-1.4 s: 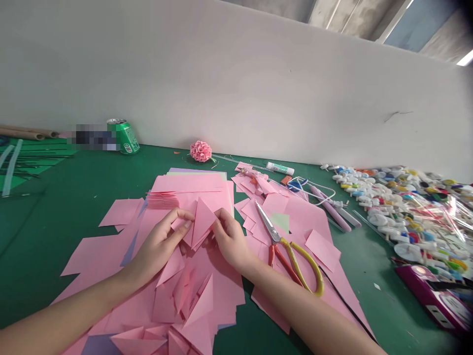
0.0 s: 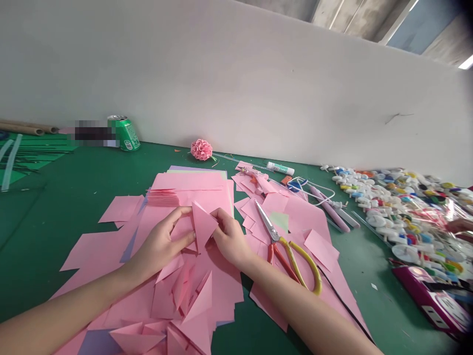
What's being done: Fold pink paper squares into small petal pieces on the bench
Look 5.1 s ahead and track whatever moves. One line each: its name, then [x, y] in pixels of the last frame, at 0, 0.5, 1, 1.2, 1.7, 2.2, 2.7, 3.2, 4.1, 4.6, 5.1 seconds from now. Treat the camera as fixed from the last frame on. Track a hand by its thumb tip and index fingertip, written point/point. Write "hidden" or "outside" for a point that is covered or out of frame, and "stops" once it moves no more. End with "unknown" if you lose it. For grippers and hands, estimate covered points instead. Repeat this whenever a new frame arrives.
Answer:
pink paper folded into a triangle: [203, 226] [202, 227] [202, 227] [202, 228] [202, 227] [202, 229] [201, 231] [201, 232] [200, 231] [203, 219] [213, 218]
left hand: [198, 228]/[197, 212] [196, 229]/[198, 213] [196, 228]/[199, 213] [196, 227]/[200, 213] [194, 225]/[199, 210] [194, 232]/[204, 217] [197, 233]/[207, 221] [198, 233]/[207, 223] [199, 231]/[207, 223] [191, 222]/[199, 212] [192, 218]/[189, 202]
right hand: [210, 226]/[208, 227] [210, 228]/[208, 229] [210, 227]/[208, 230] [210, 228]/[207, 230] [211, 227]/[207, 229] [211, 230]/[206, 230] [211, 231]/[206, 230] [210, 230]/[206, 230] [209, 229]/[207, 231] [212, 218]/[211, 225] [219, 214]/[222, 221]

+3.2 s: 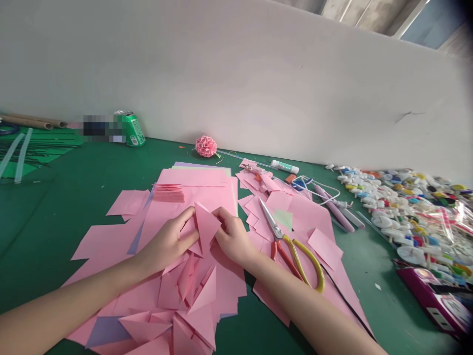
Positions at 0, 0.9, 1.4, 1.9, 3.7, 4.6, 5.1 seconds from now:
pink paper folded into a triangle: [205, 227] [205, 226] [208, 214] [218, 214] [227, 212] [213, 224] [213, 214]
creased pink paper square: [191, 232] [190, 231] [192, 229] [192, 224] [192, 221] [192, 231] [190, 226]
left hand: [203, 228]/[212, 219] [204, 226]/[212, 218] [196, 217]/[203, 208] [197, 213]/[194, 197] [193, 212]/[186, 195] [202, 218]/[196, 211] unknown
right hand: [214, 226]/[210, 226] [214, 225]/[211, 226] [216, 214]/[215, 221] [223, 210]/[227, 217] [230, 213]/[226, 198] [215, 212]/[215, 209] [228, 206]/[224, 208]

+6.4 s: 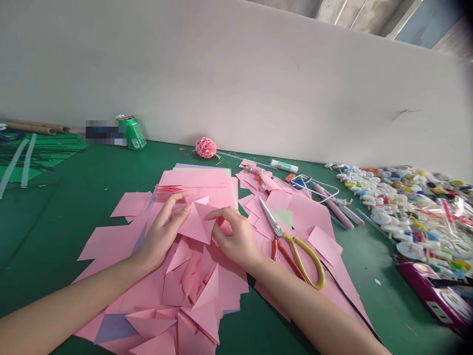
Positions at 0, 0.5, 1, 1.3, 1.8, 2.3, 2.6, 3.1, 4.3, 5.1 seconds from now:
creased pink paper square: [197, 222] [206, 209] [204, 216] [205, 218] [206, 218] [203, 220] [203, 222] [203, 214] [208, 221] [206, 226]
left hand: [190, 207]/[192, 199] [207, 221]/[206, 211] [204, 217]/[203, 218] [205, 218]/[202, 216] [205, 221]/[205, 210] [208, 226]/[207, 212] [208, 227]/[208, 214] [208, 220]/[202, 212] [210, 226]/[206, 222] [207, 223]/[206, 232]
right hand: [219, 228]/[206, 222] [223, 214]/[216, 209] [215, 217]/[212, 218] [214, 219]/[211, 220] [214, 222]/[209, 217] [211, 226]/[206, 216] [200, 234]/[203, 218] [215, 222]/[208, 216] [207, 221]/[210, 220] [213, 220]/[213, 229]

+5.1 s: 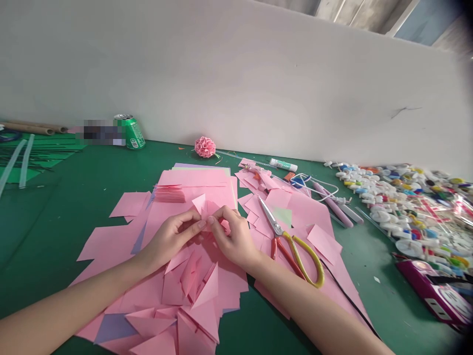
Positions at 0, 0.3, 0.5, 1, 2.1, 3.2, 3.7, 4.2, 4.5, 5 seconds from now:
creased pink paper square: [205, 225] [202, 229] [200, 236] [197, 239] stops
right hand: [212, 220]/[212, 228] [208, 227]/[210, 235] [208, 225]/[207, 222] [206, 223]/[206, 228] [209, 222]/[215, 235] [207, 225]/[217, 238] stops

